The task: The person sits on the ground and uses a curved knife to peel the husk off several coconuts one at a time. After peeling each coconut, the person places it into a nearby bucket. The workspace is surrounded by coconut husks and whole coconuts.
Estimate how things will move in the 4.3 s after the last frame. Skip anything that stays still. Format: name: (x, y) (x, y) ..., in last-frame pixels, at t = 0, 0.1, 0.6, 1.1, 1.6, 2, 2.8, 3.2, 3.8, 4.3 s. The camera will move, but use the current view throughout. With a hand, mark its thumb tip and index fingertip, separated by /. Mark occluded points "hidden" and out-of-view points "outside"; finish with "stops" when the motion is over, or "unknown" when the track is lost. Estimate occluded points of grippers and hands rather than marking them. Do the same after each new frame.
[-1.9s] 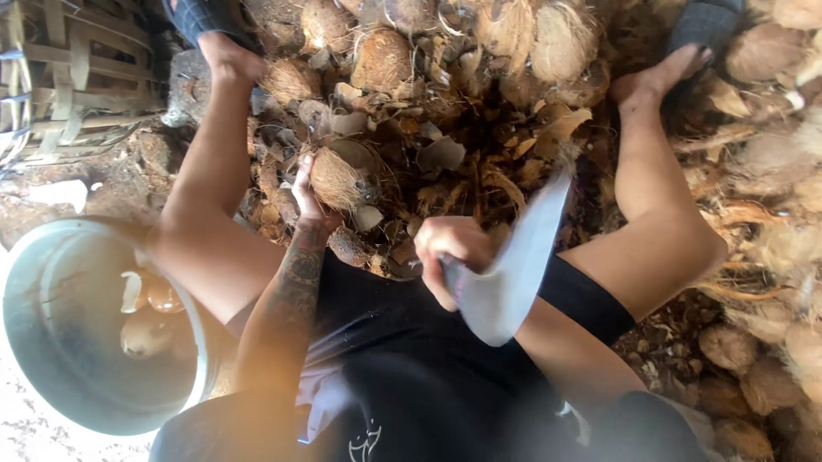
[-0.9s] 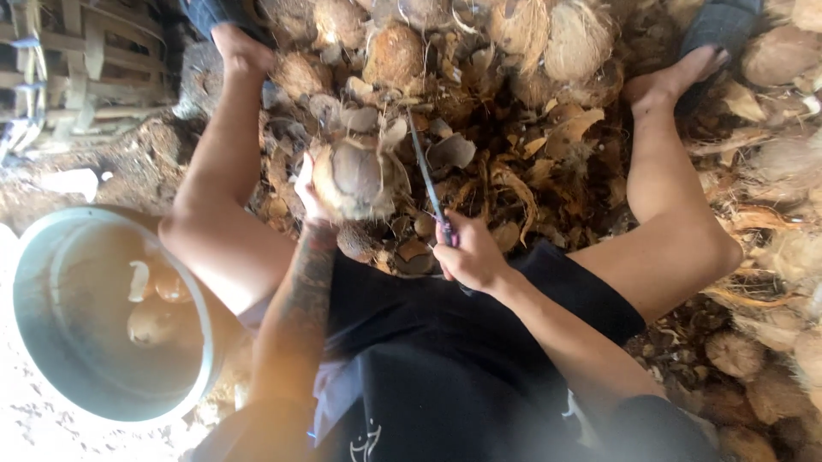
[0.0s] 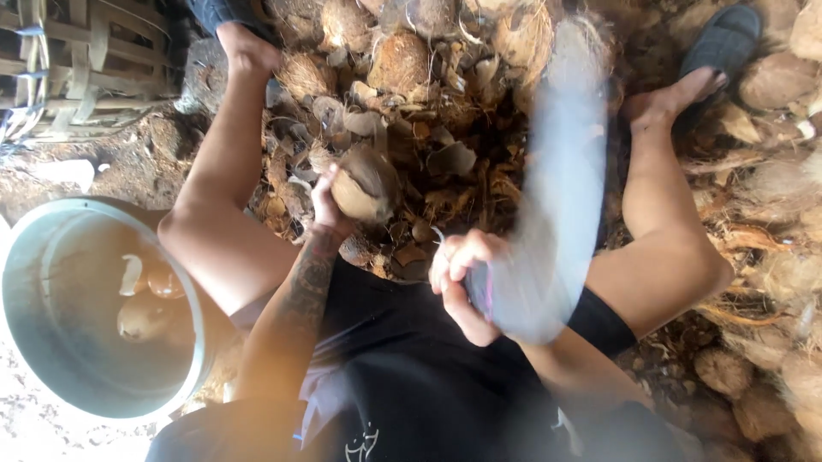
curved knife: (546, 250) (534, 318) (388, 208) (525, 155) (424, 201) (399, 200) (439, 216) (454, 209) (534, 288) (433, 199)
round brown coconut with white chips: (365, 185) (360, 175) (345, 159) (345, 161) (338, 167) (346, 175) (352, 180) (361, 182) (363, 194) (370, 181)
left hand: (331, 169)/(354, 158) (322, 166)/(345, 154) (302, 146)/(328, 137) (315, 149)/(343, 142) (319, 155)/(348, 149) (314, 150)/(339, 141) (321, 156)/(351, 146) (329, 154)/(355, 149) (348, 171)/(360, 162) (336, 169)/(359, 147)
right hand: (437, 277)/(451, 281) (427, 262)/(442, 273) (405, 268)/(403, 261) (412, 225)/(420, 229) (433, 259)/(435, 261) (420, 253)/(430, 251) (442, 262)/(444, 269) (437, 263)/(443, 266) (445, 263)/(455, 266) (419, 265)/(422, 260)

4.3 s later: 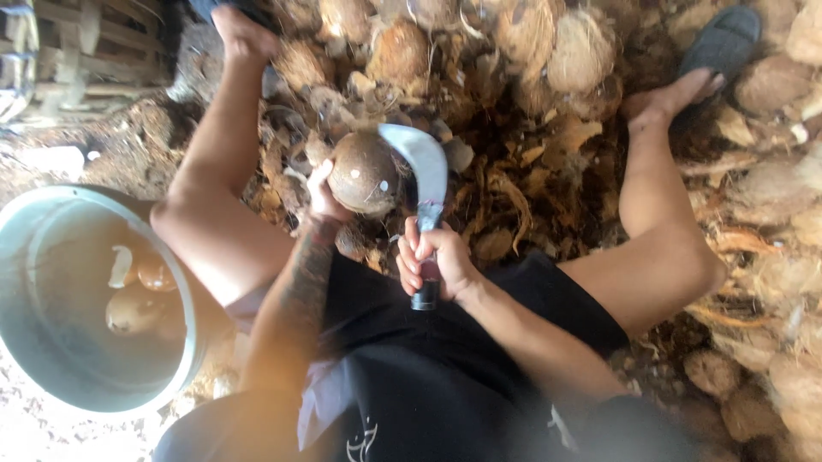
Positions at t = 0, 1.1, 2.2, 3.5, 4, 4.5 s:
curved knife: (429, 193) (409, 237) (682, 385) (520, 181) (405, 216) (594, 245)
round brown coconut with white chips: (365, 173) (371, 181) (352, 180) (345, 177) (356, 174) (343, 174)
left hand: (330, 161)/(354, 139) (362, 164)/(368, 145) (308, 149)/(335, 146) (312, 156)/(340, 147) (329, 163)/(350, 140) (316, 148)/(336, 137)
right hand: (414, 259)/(417, 254) (403, 289)/(411, 291) (474, 331)/(489, 340) (451, 250)/(453, 265) (419, 272)/(420, 271) (435, 257)/(453, 262)

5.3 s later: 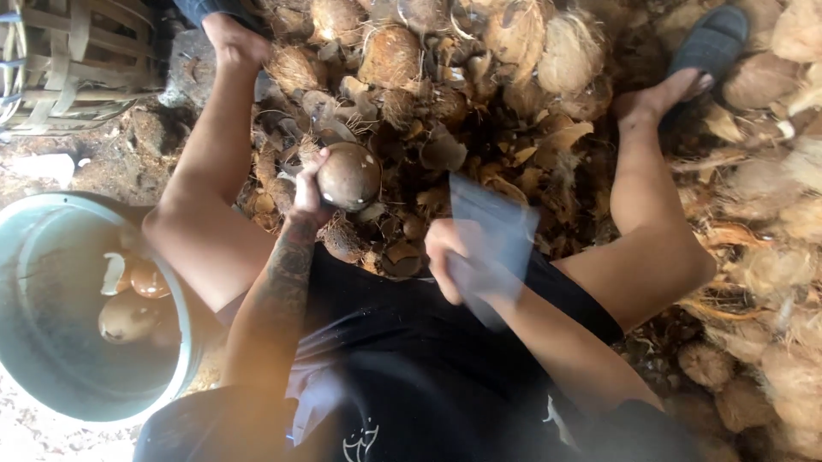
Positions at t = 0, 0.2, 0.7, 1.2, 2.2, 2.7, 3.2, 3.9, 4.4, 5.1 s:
curved knife: (489, 257) (440, 234) (396, 210) (532, 316) (423, 194) (408, 224) (399, 202) (418, 192) (397, 220) (384, 207)
round brown coconut with white chips: (348, 176) (345, 188) (345, 179) (346, 183) (347, 184) (350, 187) (340, 173) (328, 176) (350, 170) (354, 185)
left hand: (325, 150)/(342, 148) (318, 154)/(337, 143) (329, 154)/(342, 147) (326, 156)/(343, 149) (303, 152)/(327, 143) (307, 141)/(335, 129) (301, 155)/(330, 139) (283, 176)/(322, 123) (328, 156)/(336, 144) (332, 156)/(357, 154)
right hand: (427, 263)/(435, 264) (433, 260)/(439, 272) (424, 265)/(433, 268) (434, 278)/(439, 279) (433, 266)/(441, 275) (429, 274)/(437, 279) (387, 277)/(388, 276) (422, 260)/(428, 270) (419, 266)/(427, 274) (420, 256)/(421, 247)

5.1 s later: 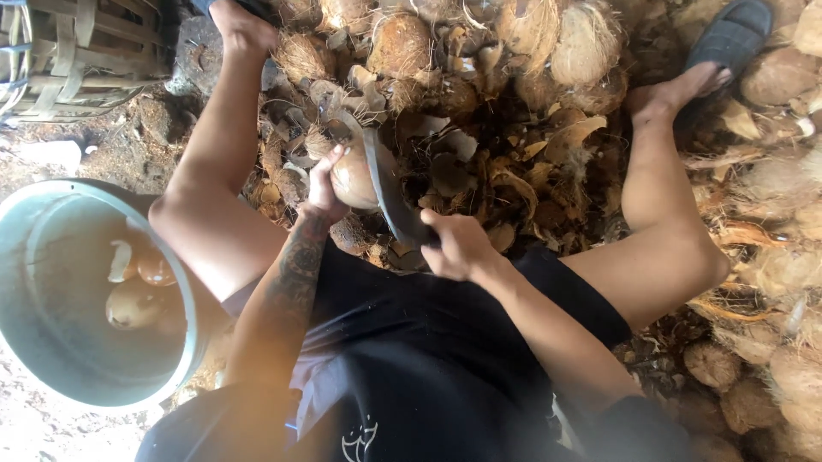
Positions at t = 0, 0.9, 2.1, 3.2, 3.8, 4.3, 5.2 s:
curved knife: (392, 199) (447, 166) hidden hidden hidden (441, 175) (453, 166)
round brown coconut with white chips: (361, 176) (372, 178) (66, 345) (121, 213) stops
fibrous golden-brown coconut: (304, 59) (304, 59) (304, 59) (304, 59) (304, 59) (304, 59) (301, 34)
pale green plastic bucket: (98, 295) (98, 295) (120, 300) (120, 297) (103, 289) (95, 287) (95, 287)
left hand: (339, 146)/(365, 144) (343, 144)/(379, 145) (184, 333)/(179, 348) (194, 337)/(177, 340) (208, 283)/(223, 279) (108, 133)/(119, 168) (340, 46)/(282, 30)
right hand: (428, 249)/(429, 240) (441, 206)/(456, 191) (171, 309)/(100, 293) (185, 286)/(197, 275) (141, 122)/(139, 124) (443, 72)/(432, 74) (438, 211)/(460, 216)

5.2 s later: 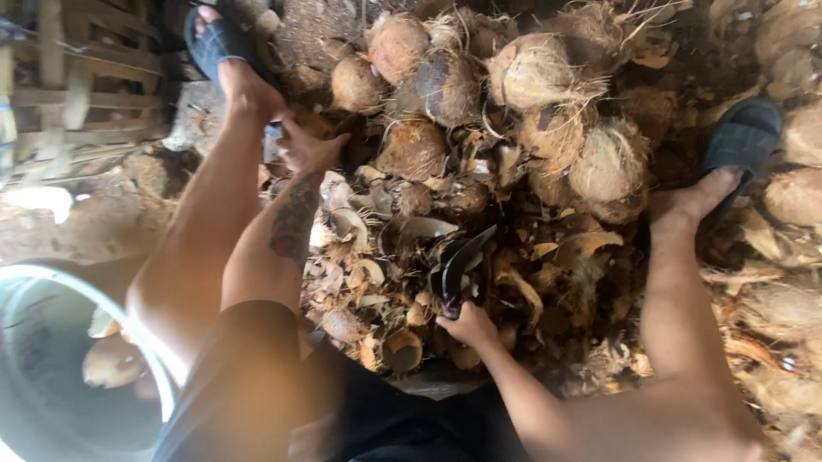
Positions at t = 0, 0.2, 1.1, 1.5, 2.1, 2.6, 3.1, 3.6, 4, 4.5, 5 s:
curved knife: (457, 272) (460, 275) (599, 430) (471, 355) (441, 324) outside (508, 384) (412, 336) outside (481, 271) (455, 293)
fibrous golden-brown coconut: (310, 126) (310, 131) (377, 269) (367, 261) (357, 248) (364, 283) (356, 268) (361, 282) (364, 270) (356, 260) (364, 291)
left hand: (350, 138)/(290, 118) (341, 139)/(292, 115) (319, 233)/(361, 230) (331, 256)/(343, 234) (315, 243)/(336, 224) (328, 259)/(337, 249) (309, 238)/(343, 220) (322, 260)/(347, 249) (323, 251)/(351, 244) (331, 251)/(360, 243) (354, 259)/(384, 253)
right hand: (438, 319)/(460, 318) (446, 326)/(453, 324) (487, 446)/(492, 450) (428, 391)/(436, 410) (417, 388)/(424, 406) outside (455, 444)/outside (412, 377)/(416, 392) (450, 460)/(465, 460) (440, 327)/(444, 329) (414, 337)/(444, 295)

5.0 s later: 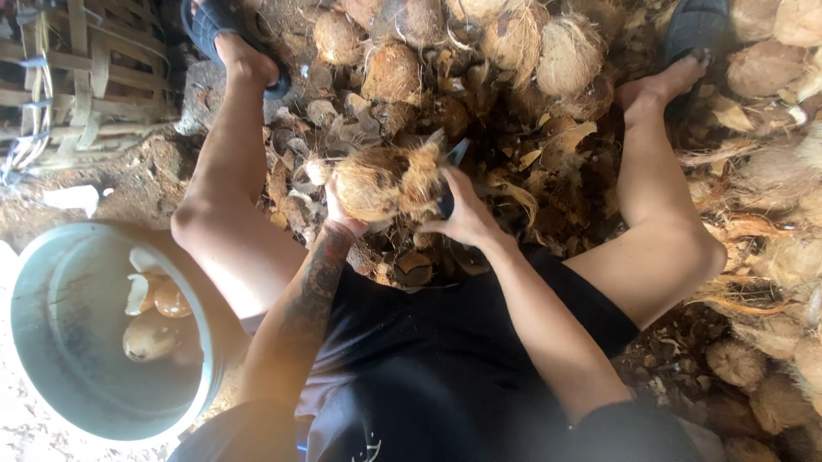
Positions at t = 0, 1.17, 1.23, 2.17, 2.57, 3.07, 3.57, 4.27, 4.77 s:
curved knife: (450, 173) hidden hidden (489, 160) (489, 160) (451, 186) (420, 180) (390, 240) (386, 265)
fibrous golden-brown coconut: (369, 185) (453, 197) (452, 198) (440, 205) (370, 195) (356, 181) (358, 182) (367, 189) (362, 183)
left hand: (356, 158)/(382, 155) (455, 208)/(470, 180) (450, 202)/(468, 183) (426, 193)/(446, 162) (340, 160)/(367, 161) (329, 164)/(358, 161) (326, 158)/(354, 154) (339, 166)/(364, 164) (336, 164)/(361, 160)
right hand: (421, 231)/(440, 178) (491, 66)/(475, 112) (521, 31)/(498, 88) (609, 100)/(610, 98) (525, 174)/(560, 152) (448, 240)/(461, 232) (448, 211)/(452, 212) (423, 287)/(429, 293) (424, 284)/(437, 289)

